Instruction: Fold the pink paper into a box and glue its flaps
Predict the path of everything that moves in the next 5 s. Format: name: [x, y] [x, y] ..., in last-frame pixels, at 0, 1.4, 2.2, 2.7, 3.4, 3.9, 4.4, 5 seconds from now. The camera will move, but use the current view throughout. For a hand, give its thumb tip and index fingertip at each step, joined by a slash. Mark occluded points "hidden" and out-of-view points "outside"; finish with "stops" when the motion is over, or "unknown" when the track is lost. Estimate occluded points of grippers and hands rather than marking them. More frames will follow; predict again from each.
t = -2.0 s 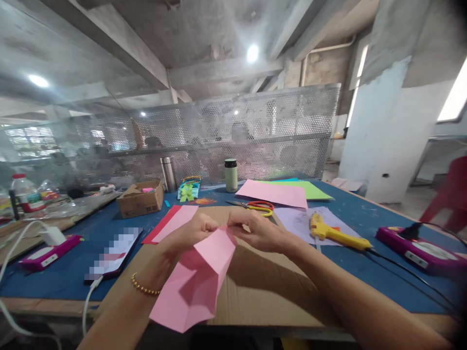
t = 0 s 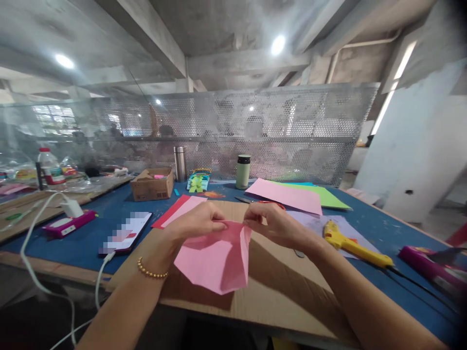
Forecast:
creased pink paper box: [215, 256] [234, 230] [235, 198] [239, 205] [237, 201] [222, 183] [234, 206] [242, 253]
right hand: [250, 222]/[251, 229] [248, 210]/[255, 219] [250, 208]/[248, 216] [255, 203]/[254, 210] [249, 205]/[250, 195] [241, 205]/[237, 216] [259, 202]/[260, 209] [258, 234]/[261, 237]

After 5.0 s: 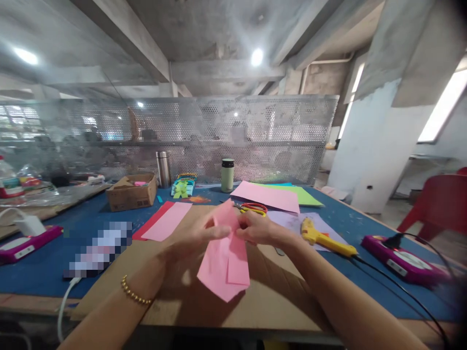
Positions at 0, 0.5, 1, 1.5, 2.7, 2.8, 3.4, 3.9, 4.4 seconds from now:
creased pink paper box: [225, 257] [242, 258] [233, 297] [243, 290] [254, 297] [256, 299] [258, 300] [256, 303] [257, 306]
left hand: [229, 227]/[235, 206] [205, 191]/[228, 202] [220, 250]/[225, 255] [214, 254]/[202, 248] [214, 254]/[203, 249] [214, 255]/[203, 249] [212, 257]/[203, 249] stops
right hand: [241, 236]/[244, 238] [236, 224]/[240, 229] [232, 251]/[233, 256] [229, 250]/[236, 256] [219, 247]/[235, 252] [219, 248]/[234, 252] [223, 249]/[232, 257] [226, 251]/[231, 256] [226, 250]/[237, 256]

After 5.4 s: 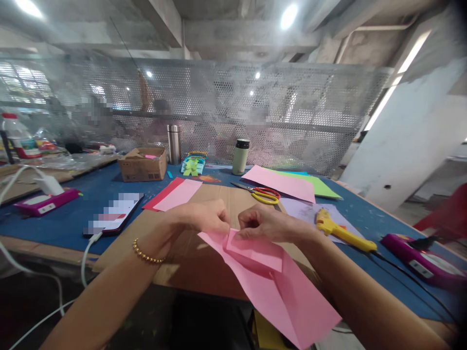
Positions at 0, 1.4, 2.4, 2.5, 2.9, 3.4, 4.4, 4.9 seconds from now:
creased pink paper box: [270, 282] [260, 286] [236, 287] [239, 289] [239, 287] [234, 284] [234, 275] [271, 252]
left hand: [224, 233]/[214, 227] [221, 234]/[216, 237] [222, 236]/[212, 234] [222, 236]/[212, 232] [214, 231]/[207, 234] [211, 230]/[204, 234] [218, 231]/[209, 231] [230, 206]/[231, 213]
right hand: [237, 237]/[254, 236] [231, 241]/[246, 238] [226, 240]/[243, 239] [228, 241]/[247, 240] [235, 255]/[258, 241] [236, 259]/[258, 252] [230, 235]/[244, 239] [239, 206]/[251, 219]

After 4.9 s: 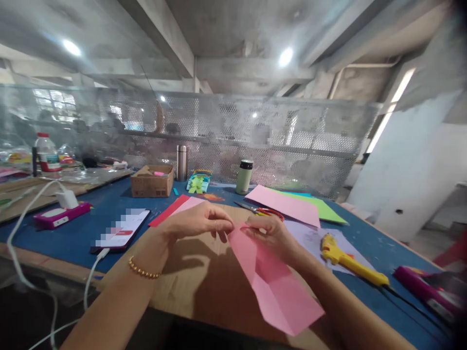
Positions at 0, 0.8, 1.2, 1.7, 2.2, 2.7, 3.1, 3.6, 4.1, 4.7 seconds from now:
creased pink paper box: [274, 280] [262, 276] [262, 278] [258, 268] [266, 274] [271, 279] [272, 281] [271, 285] [268, 287] [274, 286]
left hand: [234, 229]/[234, 236] [242, 231]/[234, 234] [236, 233]/[234, 235] [234, 239]/[233, 239] [241, 234]/[233, 240] [239, 229]/[233, 238] [236, 232]/[230, 240] [239, 237]/[232, 243] [242, 239]/[241, 244] [245, 239]/[236, 246]
right hand: [242, 230]/[253, 243] [243, 228]/[241, 234] [240, 227]/[240, 237] [240, 227]/[254, 242] [245, 222]/[262, 234] [250, 219]/[267, 232] [247, 220]/[264, 232] [245, 225]/[261, 237] stops

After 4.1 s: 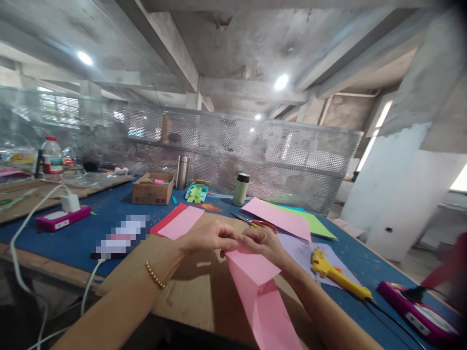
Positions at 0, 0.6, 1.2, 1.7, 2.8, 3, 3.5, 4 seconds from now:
creased pink paper box: [260, 294] [266, 293] [261, 284] [260, 284] [261, 288] [260, 294] [261, 289] [261, 289]
left hand: [239, 247]/[237, 253] [241, 248]/[232, 255] [239, 250]/[232, 253] [240, 250]/[234, 254] [246, 257]/[235, 264] [244, 258]/[235, 263] stops
right hand: [238, 236]/[253, 249] [241, 237]/[255, 248] [237, 238]/[254, 248] [235, 239]/[251, 248] [236, 249]/[250, 255] stops

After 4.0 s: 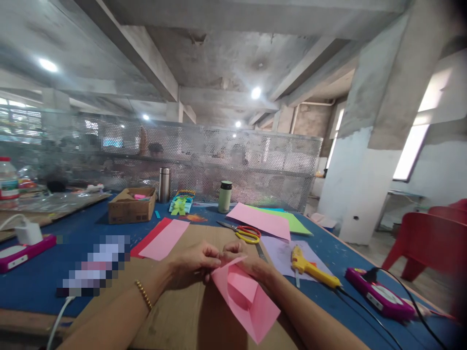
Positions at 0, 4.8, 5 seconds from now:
creased pink paper box: [244, 295] [244, 308] [246, 315]
left hand: [224, 266]/[219, 273] [221, 277]/[217, 279] [220, 278]/[213, 278]

